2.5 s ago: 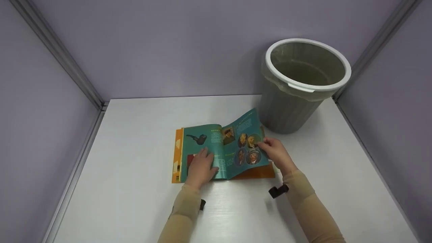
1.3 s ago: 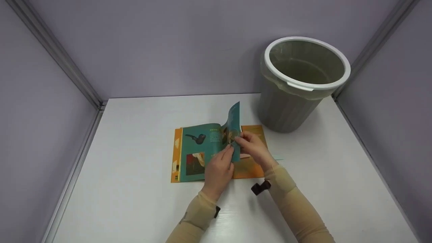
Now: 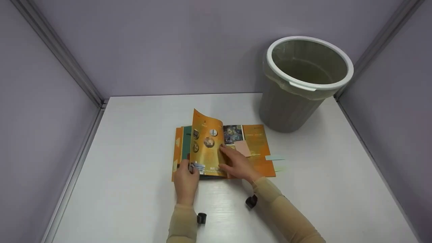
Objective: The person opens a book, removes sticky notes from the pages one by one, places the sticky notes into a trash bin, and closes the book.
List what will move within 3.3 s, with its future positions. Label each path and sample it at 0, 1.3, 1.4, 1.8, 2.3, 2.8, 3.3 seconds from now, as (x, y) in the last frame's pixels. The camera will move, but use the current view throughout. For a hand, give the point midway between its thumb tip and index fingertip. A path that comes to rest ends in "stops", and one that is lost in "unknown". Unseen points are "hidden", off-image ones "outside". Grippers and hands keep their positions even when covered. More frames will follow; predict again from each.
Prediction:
left hand: (194, 165) (206, 156) (208, 157) (209, 161) (209, 162) unknown
right hand: (220, 154) (218, 159) (218, 160) (218, 160) (218, 159) (233, 151) (238, 148)

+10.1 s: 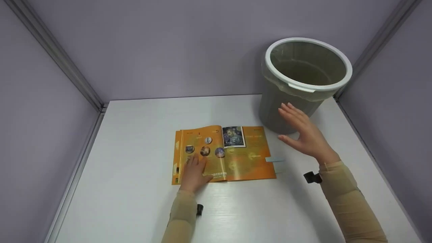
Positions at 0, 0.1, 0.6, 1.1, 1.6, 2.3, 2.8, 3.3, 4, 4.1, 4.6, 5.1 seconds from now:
light blue sticky tab: (275, 159) (275, 159) (275, 159) (275, 159) (275, 159) (275, 159) (271, 159) (270, 160) (274, 160) (274, 160) (273, 154) (283, 127)
right hand: (279, 124) (277, 128) (271, 144) (270, 152) (271, 155) (270, 157) (272, 158) (273, 158) (276, 159) (276, 158) (275, 152) (286, 126)

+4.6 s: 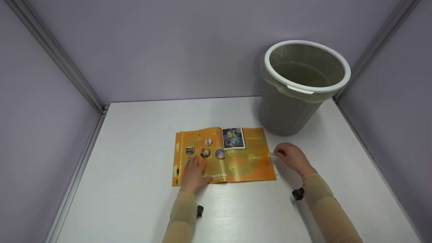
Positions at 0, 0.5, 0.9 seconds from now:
light blue sticky tab: (273, 155) (282, 128) (294, 103)
right hand: (274, 153) (285, 128) (299, 103)

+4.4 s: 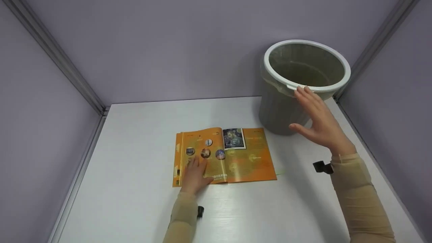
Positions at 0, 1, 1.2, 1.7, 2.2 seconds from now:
right hand: (292, 108) (275, 150) (275, 156) (276, 168) (275, 171)

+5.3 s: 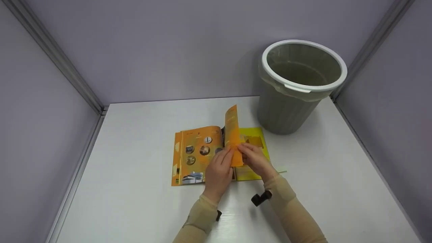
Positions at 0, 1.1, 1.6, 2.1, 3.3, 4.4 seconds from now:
left hand: (232, 153) (199, 160) (187, 162) (193, 154) unknown
right hand: (236, 146) (217, 159) (213, 165) (212, 166) (230, 161) (239, 154)

